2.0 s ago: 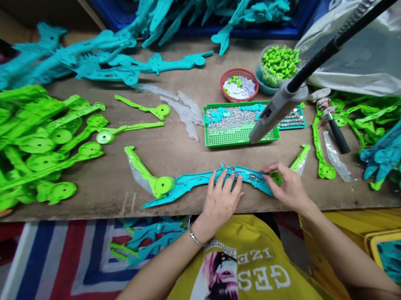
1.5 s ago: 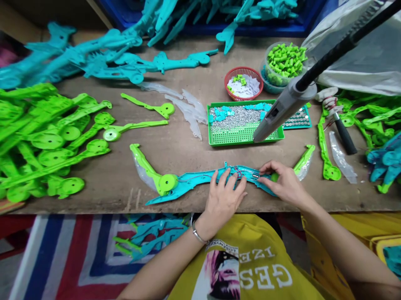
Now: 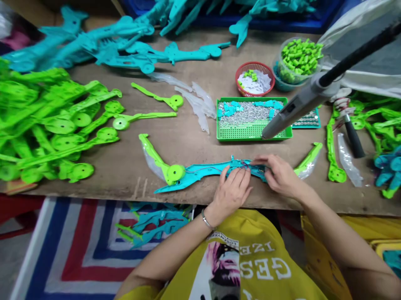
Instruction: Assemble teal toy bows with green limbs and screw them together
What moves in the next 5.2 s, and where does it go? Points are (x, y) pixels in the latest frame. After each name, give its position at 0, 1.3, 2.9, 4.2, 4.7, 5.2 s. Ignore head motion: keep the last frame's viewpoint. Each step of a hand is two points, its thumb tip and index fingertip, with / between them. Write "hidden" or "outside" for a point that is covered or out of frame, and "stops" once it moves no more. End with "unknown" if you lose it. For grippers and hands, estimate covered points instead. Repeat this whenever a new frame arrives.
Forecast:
teal bow cover half: (112, 56) (112, 56) (100, 57) (236, 160) stops
left hand: (251, 186)/(251, 171) (246, 187)/(249, 174) (251, 175)/(246, 179) (237, 187)/(251, 179) (240, 190)/(251, 181) (244, 190)/(254, 181)
right hand: (269, 169)/(257, 160) (158, 82)/(149, 77) (128, 68)/(127, 71) (306, 123)/(303, 121) unknown

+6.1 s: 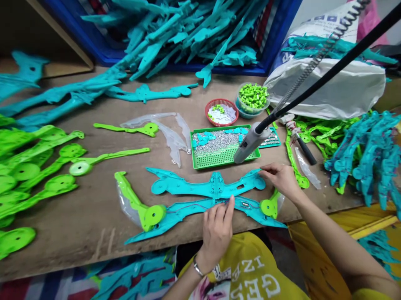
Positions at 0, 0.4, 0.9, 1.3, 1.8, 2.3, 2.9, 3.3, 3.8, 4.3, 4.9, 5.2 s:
teal bow cover half: (216, 187) (216, 187) (216, 187) (216, 187) (216, 187) (216, 187) (216, 187) (216, 187) (216, 187) (219, 187) (226, 174) (231, 181)
small green peg: hidden hidden hidden hidden (246, 100) (213, 127) (158, 174) (157, 176) (155, 175) (160, 177) hidden hidden
right hand: (260, 171)/(260, 170) (263, 172)/(259, 170) (259, 174)/(255, 176) (259, 153)/(256, 153) (247, 99)/(246, 101) unknown

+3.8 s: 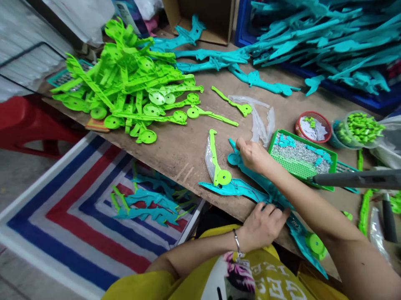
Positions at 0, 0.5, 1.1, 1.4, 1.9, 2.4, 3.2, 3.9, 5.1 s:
teal bow cover half: (273, 190) (276, 189) (299, 185) (302, 194) (300, 199) (289, 191) (274, 197) (269, 200) (267, 202)
green limb with clear blade: (212, 157) (212, 157) (212, 157) (212, 157) (212, 157) (212, 157) (212, 157) (221, 153) (236, 153)
left hand: (279, 223)/(289, 209) (278, 222)/(290, 210) (276, 217)/(287, 213) (274, 209)/(284, 205) (276, 213)/(285, 208) (275, 216)/(287, 212) (273, 222)/(282, 216) (213, 161)/(213, 159) (275, 205)/(276, 192)
right hand: (242, 151)/(236, 149) (295, 201)/(283, 188) (324, 208)/(323, 190) (326, 215)/(322, 190) (316, 220)/(303, 194) (305, 211)/(303, 185) (285, 212)/(281, 196) (282, 215)/(278, 192) (278, 218)/(269, 212)

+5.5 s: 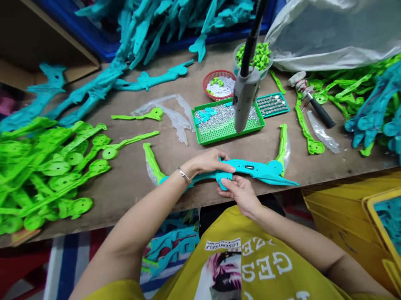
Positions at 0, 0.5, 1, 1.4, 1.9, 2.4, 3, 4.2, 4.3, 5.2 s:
teal bow base half with wiring: (222, 173) (219, 172) (219, 173) (213, 170) (212, 176) (211, 172) (209, 162) (212, 165) (212, 166) (211, 163)
teal bow cover half: (224, 172) (222, 169) (222, 169) (216, 165) (216, 172) (215, 167) (212, 157) (223, 160) (222, 160) (213, 159)
green limb with clear blade: (152, 164) (152, 164) (152, 164) (152, 164) (152, 162) (151, 157) (151, 139) (162, 138) (162, 138) (155, 134)
green limb with clear blade: (283, 148) (285, 144) (282, 136) (280, 136) (276, 139) (277, 142) (280, 142) (269, 146) stops
left hand: (235, 172)/(229, 167) (235, 169)/(229, 165) (235, 167)/(230, 163) (247, 169)/(239, 171) (265, 171)/(260, 174) (264, 170)/(258, 174) (256, 166)/(250, 169) (256, 178)/(251, 181) (257, 178)/(252, 181) (258, 174)/(251, 175)
right hand: (220, 179)/(221, 179) (294, 150)/(289, 157) (271, 161)/(272, 159) (268, 162)/(271, 160) (264, 167)/(267, 164) (274, 179)/(272, 184) (264, 189)/(263, 190) (268, 184)/(265, 161) (268, 184)/(263, 161) (272, 177)/(271, 180)

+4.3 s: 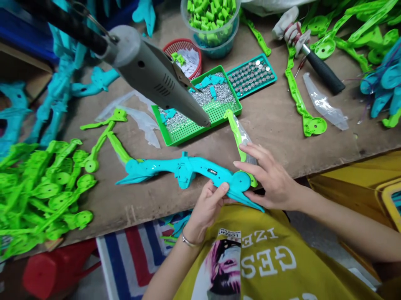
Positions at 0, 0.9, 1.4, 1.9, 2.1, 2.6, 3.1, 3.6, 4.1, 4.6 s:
teal bow base half with wiring: (184, 171) (177, 169) (169, 173) (167, 165) (169, 165) stops
teal bow cover half: (184, 169) (176, 167) (168, 171) (166, 164) (168, 164) stops
green limb with clear blade: (118, 149) (97, 149) (87, 154) (79, 158) (79, 159) (74, 162) (75, 160) (80, 164) (84, 167) (82, 168)
green limb with clear blade: (241, 142) (238, 144) (247, 146) (230, 146) (227, 154) (218, 147) (219, 140) (222, 144) (222, 140) (219, 136)
grey hanging electric screwdriver: (157, 77) (157, 77) (157, 77) (157, 77) (161, 81) (191, 39) (197, 50) (206, 5) (286, 143) (249, 101)
left hand: (230, 184)/(231, 183) (228, 181)/(228, 177) (218, 180)/(221, 173) (217, 164)/(221, 159) (215, 162)/(219, 157) (210, 160)/(216, 155) (211, 158)/(216, 155) (215, 158)/(217, 155) stops
right hand: (247, 188)/(232, 166) (249, 181)/(253, 179) (260, 164)/(241, 160) (221, 133)/(210, 93) (179, 122)/(184, 86) (169, 65)/(179, 59) (173, 73)/(180, 64) (163, 70)/(168, 54) (213, 177)/(213, 160) unknown

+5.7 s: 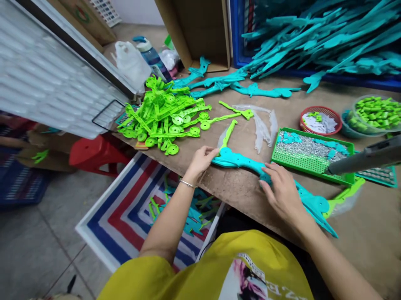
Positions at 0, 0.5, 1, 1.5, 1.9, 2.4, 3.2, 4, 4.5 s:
teal bow base half with wiring: (266, 174) (293, 194) (306, 200) (307, 206) (303, 207) (301, 206) (299, 206) (300, 204) (302, 207)
teal bow cover half: (266, 172) (292, 192) (306, 198) (307, 204) (303, 206) (300, 204) (298, 205) (299, 203) (301, 205)
green limb with clear blade: (227, 135) (242, 154) (245, 156) (245, 162) (242, 170) (242, 169) (245, 171) (246, 171) (248, 175)
green limb with clear blade: (346, 197) (371, 208) (380, 201) (365, 203) (343, 196) (340, 193) (329, 194) (331, 193) (334, 193)
left hand: (218, 148)/(214, 151) (245, 170)/(237, 175) (251, 185)/(243, 179) (252, 192)/(245, 185) (242, 212)/(244, 195) (246, 210)/(243, 188) (247, 213)/(239, 166) (249, 214)/(247, 168) (252, 219)/(251, 177)
right hand: (264, 184)/(263, 171) (285, 197)/(283, 189) (271, 178)/(271, 182) (258, 180)/(264, 190) (257, 186)/(265, 202) (254, 185)/(264, 202) (256, 188)/(269, 206) (257, 188)/(270, 205) (258, 192)/(271, 209)

